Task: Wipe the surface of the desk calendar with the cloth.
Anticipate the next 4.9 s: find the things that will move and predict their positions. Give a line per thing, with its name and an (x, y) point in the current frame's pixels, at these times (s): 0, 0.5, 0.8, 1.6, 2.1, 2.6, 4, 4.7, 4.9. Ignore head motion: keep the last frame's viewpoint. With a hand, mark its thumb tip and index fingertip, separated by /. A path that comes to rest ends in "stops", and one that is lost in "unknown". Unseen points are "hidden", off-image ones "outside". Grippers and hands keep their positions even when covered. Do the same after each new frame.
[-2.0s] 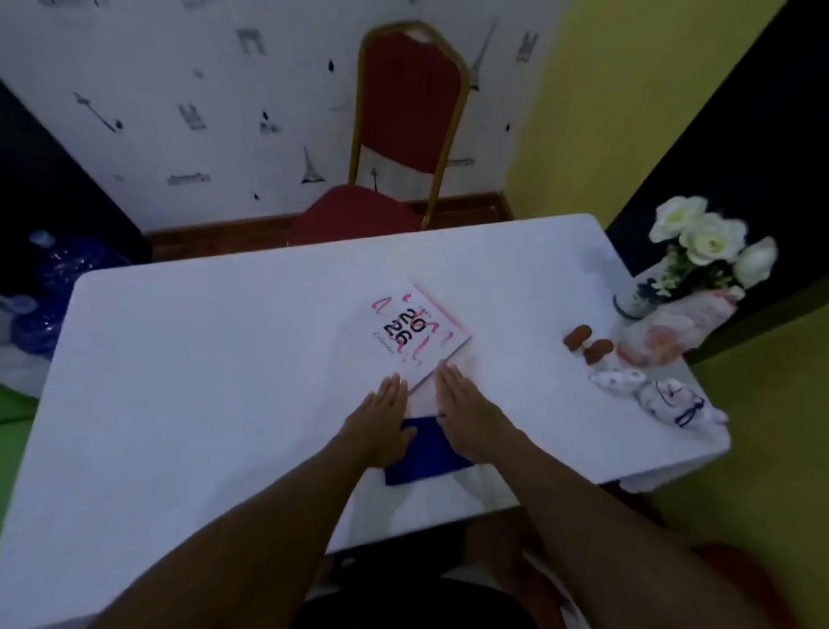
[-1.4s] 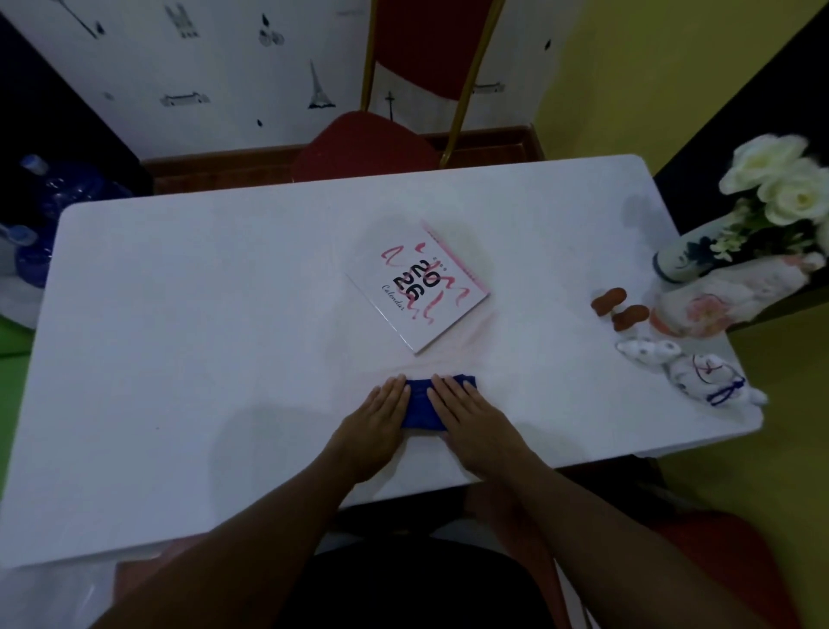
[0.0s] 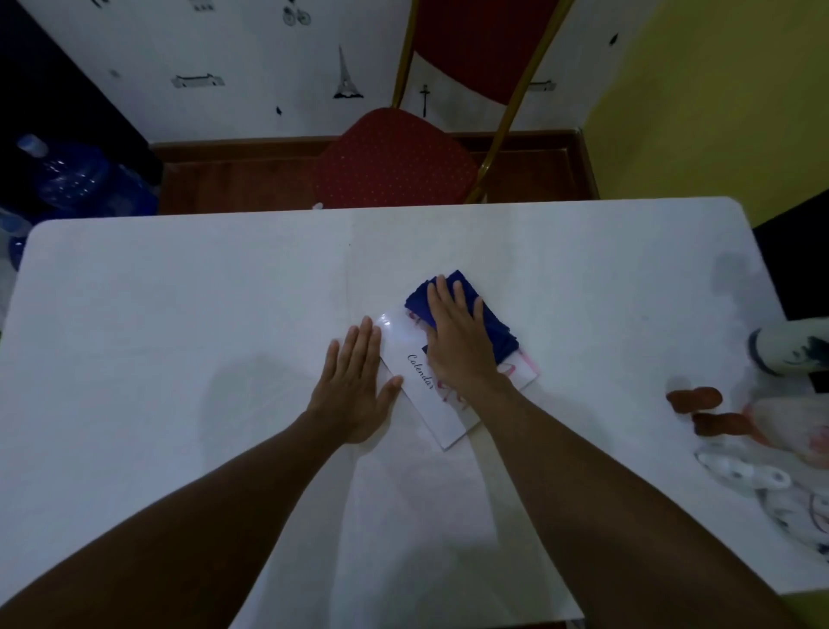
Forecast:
blue cloth: (462, 318) (455, 368) (464, 395) (485, 408) (457, 384) (470, 325) (489, 394) (458, 387) (478, 387)
right hand: (430, 323)/(436, 283) (434, 395)/(413, 358) (447, 418)/(424, 376) (470, 431)/(447, 388) (437, 405)/(425, 362) (442, 334)/(438, 296) (472, 419)/(445, 378) (443, 412)/(417, 376) (467, 398)/(435, 365)

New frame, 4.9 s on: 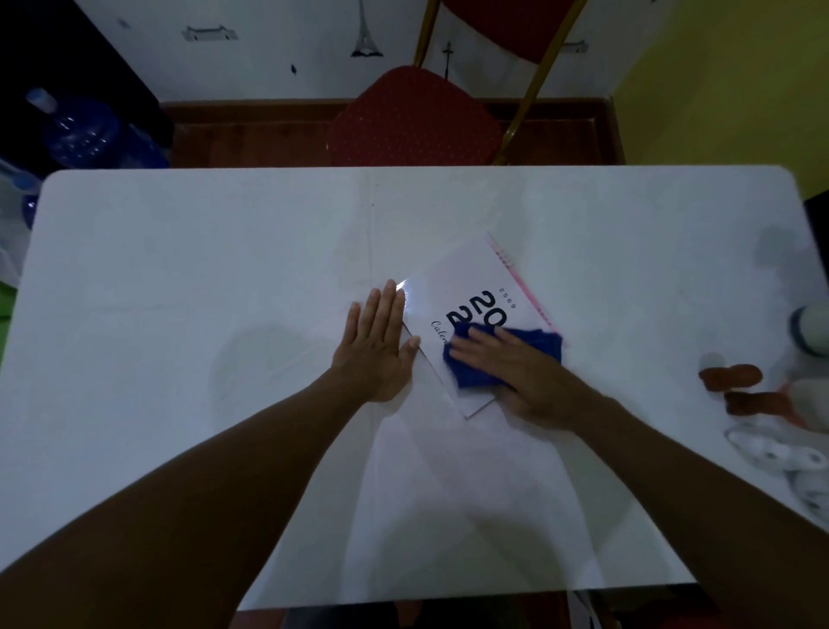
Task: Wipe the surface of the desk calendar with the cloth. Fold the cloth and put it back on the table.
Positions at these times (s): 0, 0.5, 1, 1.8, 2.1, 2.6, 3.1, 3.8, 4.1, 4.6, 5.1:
blue cloth: (503, 357) (479, 374) (468, 361) (481, 363) (479, 288) (487, 378) (477, 387) (469, 457) (470, 484) stops
left hand: (412, 336)/(395, 291) (415, 336)/(396, 291) (414, 334)/(396, 292) (414, 335)/(396, 291) (414, 336)/(395, 291) (414, 335)/(395, 291) (415, 337)/(396, 291) (433, 451)/(452, 436) (434, 545)/(447, 474) (425, 523)/(426, 461) (434, 392)/(425, 345)
right hand: (491, 368)/(459, 333) (457, 398)/(429, 360) (477, 320)/(479, 282) (466, 381)/(445, 345) (472, 302)/(462, 267) (471, 393)/(450, 354) (480, 358)/(486, 354) (512, 458)/(496, 449) (502, 518)/(484, 484) (498, 520)/(491, 476) (518, 415)/(521, 394)

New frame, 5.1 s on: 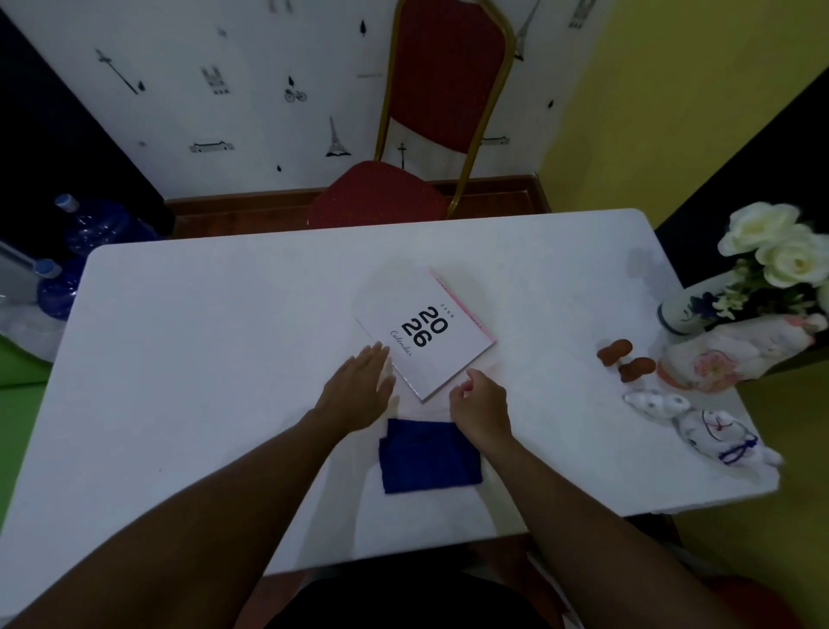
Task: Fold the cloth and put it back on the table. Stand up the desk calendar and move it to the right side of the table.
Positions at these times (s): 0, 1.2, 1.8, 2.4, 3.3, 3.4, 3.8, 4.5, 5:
white 2026 desk calendar: (426, 331) (419, 326) (431, 331) (432, 337) (432, 336) (432, 336) (432, 336) (487, 312) (594, 282)
left hand: (392, 374)/(384, 343) (387, 329)/(358, 295) (370, 334)/(375, 336) (361, 365)/(377, 335) (361, 373)/(369, 338) (362, 373)/(369, 338) (360, 356)/(358, 319) (446, 317)/(454, 273) (552, 275)/(563, 239)
right hand: (458, 389)/(461, 376) (458, 363)/(469, 337) (481, 330)/(487, 320) (474, 371)/(469, 343) (477, 378)/(481, 343) (476, 379)/(481, 344) (478, 371)/(499, 327) (530, 348)/(547, 300) (639, 319)/(660, 278)

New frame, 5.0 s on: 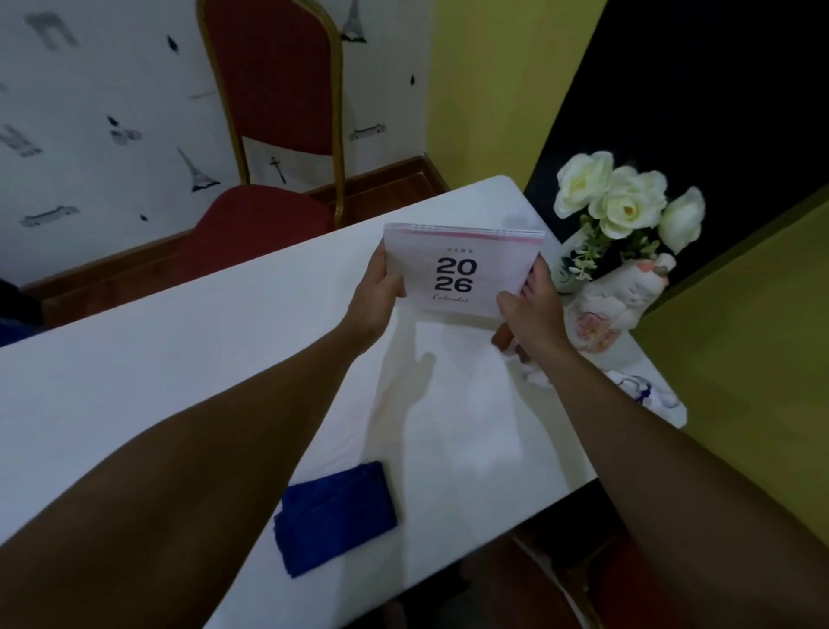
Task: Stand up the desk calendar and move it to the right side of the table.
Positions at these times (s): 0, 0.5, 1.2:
white 2026 desk calendar: (459, 272) (477, 280) (490, 283)
left hand: (402, 284)/(405, 240) (438, 280)/(441, 243) (446, 289)/(444, 252)
right hand: (502, 305)/(515, 254) (525, 317)/(531, 271) (539, 325)/(549, 285)

